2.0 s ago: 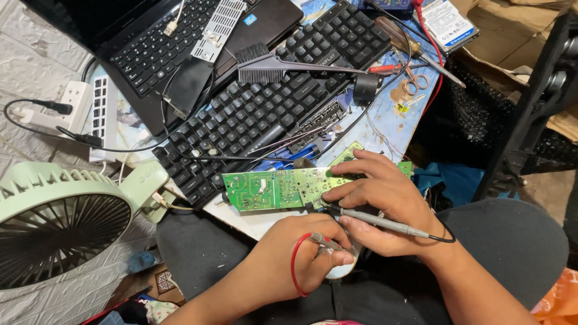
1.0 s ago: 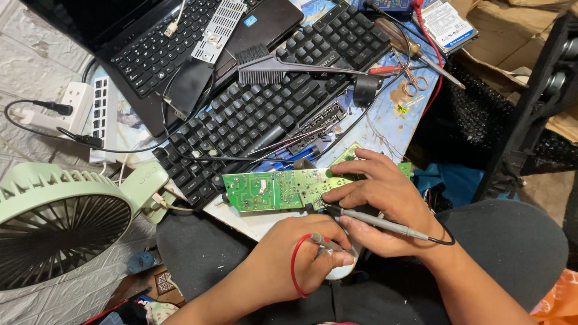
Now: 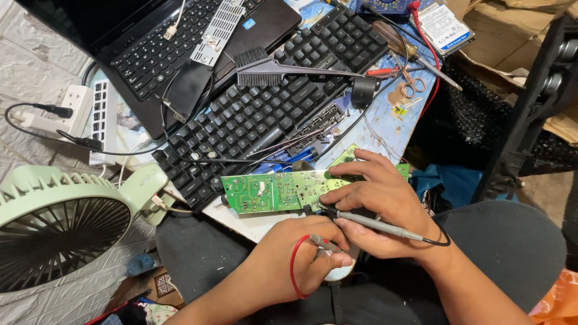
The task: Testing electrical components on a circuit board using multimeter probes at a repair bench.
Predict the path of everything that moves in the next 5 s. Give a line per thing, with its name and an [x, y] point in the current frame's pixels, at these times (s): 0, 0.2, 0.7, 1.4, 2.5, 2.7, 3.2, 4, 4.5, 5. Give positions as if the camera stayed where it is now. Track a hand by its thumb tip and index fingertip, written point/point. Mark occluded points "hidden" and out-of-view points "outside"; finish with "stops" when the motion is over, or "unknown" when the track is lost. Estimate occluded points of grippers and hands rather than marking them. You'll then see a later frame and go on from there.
gray multimeter probe with black lead: [375, 225] [375, 224] [376, 224] [375, 225] [411, 283] [412, 283] [414, 281] [378, 232] stops
right hand: [342, 218]/[342, 214] [342, 217]/[342, 214] [343, 217]/[343, 214] [341, 220]/[343, 216] [377, 272]/[374, 272] [376, 271]/[373, 273] [378, 270]/[377, 274] [343, 224]/[344, 217] stops

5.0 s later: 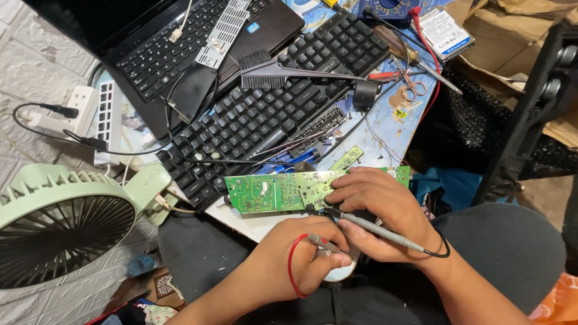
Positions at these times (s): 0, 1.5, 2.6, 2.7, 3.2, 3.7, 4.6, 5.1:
gray multimeter probe with black lead: [377, 230] [392, 232] [414, 277] [414, 277] [414, 276] [417, 273] [421, 250] [404, 239]
right hand: [342, 222]/[344, 215] [352, 224]/[353, 217] [379, 269]/[374, 271] [380, 268]/[374, 271] [380, 267]/[375, 269] [381, 264]/[378, 265] [382, 240]/[380, 236] [360, 228]/[361, 222]

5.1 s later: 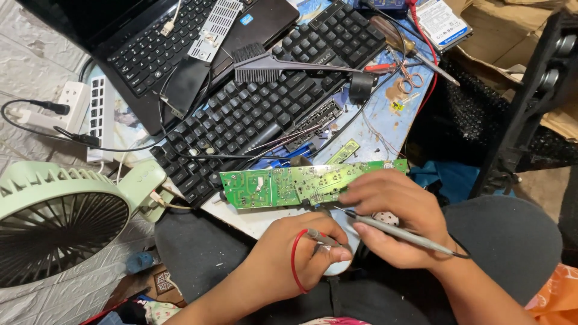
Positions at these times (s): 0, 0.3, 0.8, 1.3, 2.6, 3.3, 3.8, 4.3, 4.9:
gray multimeter probe with black lead: [399, 233] [379, 227] [372, 219] stops
right hand: [355, 222]/[357, 216] [343, 219]/[341, 213] [336, 212]/[339, 209] stops

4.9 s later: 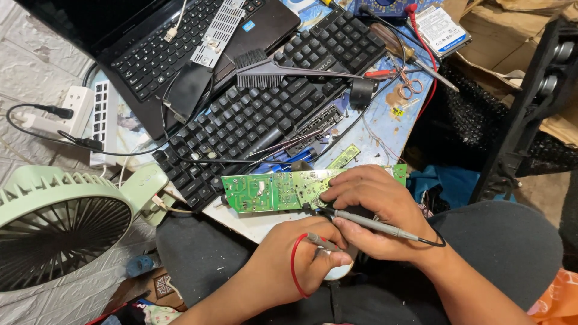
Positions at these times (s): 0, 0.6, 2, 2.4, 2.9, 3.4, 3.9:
gray multimeter probe with black lead: [372, 224] [372, 223] [413, 279] [414, 277] [416, 275] [419, 248] [375, 225]
right hand: [336, 217]/[339, 214] [336, 216]/[338, 212] [377, 266]/[374, 265] [377, 264]/[373, 261] [378, 263]/[374, 260] [371, 234]/[374, 228] [336, 219]/[339, 215]

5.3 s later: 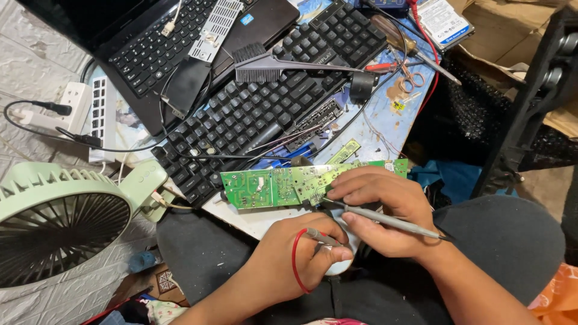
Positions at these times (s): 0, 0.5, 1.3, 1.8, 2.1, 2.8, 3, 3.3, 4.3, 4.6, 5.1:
gray multimeter probe with black lead: [388, 220] [412, 205] [404, 206] [378, 223] [374, 221] [373, 220] stops
right hand: [343, 214]/[347, 205] [369, 198]/[375, 187] [361, 199]/[366, 190] [339, 217]/[338, 215] [337, 215]/[338, 212] [335, 214]/[336, 211] stops

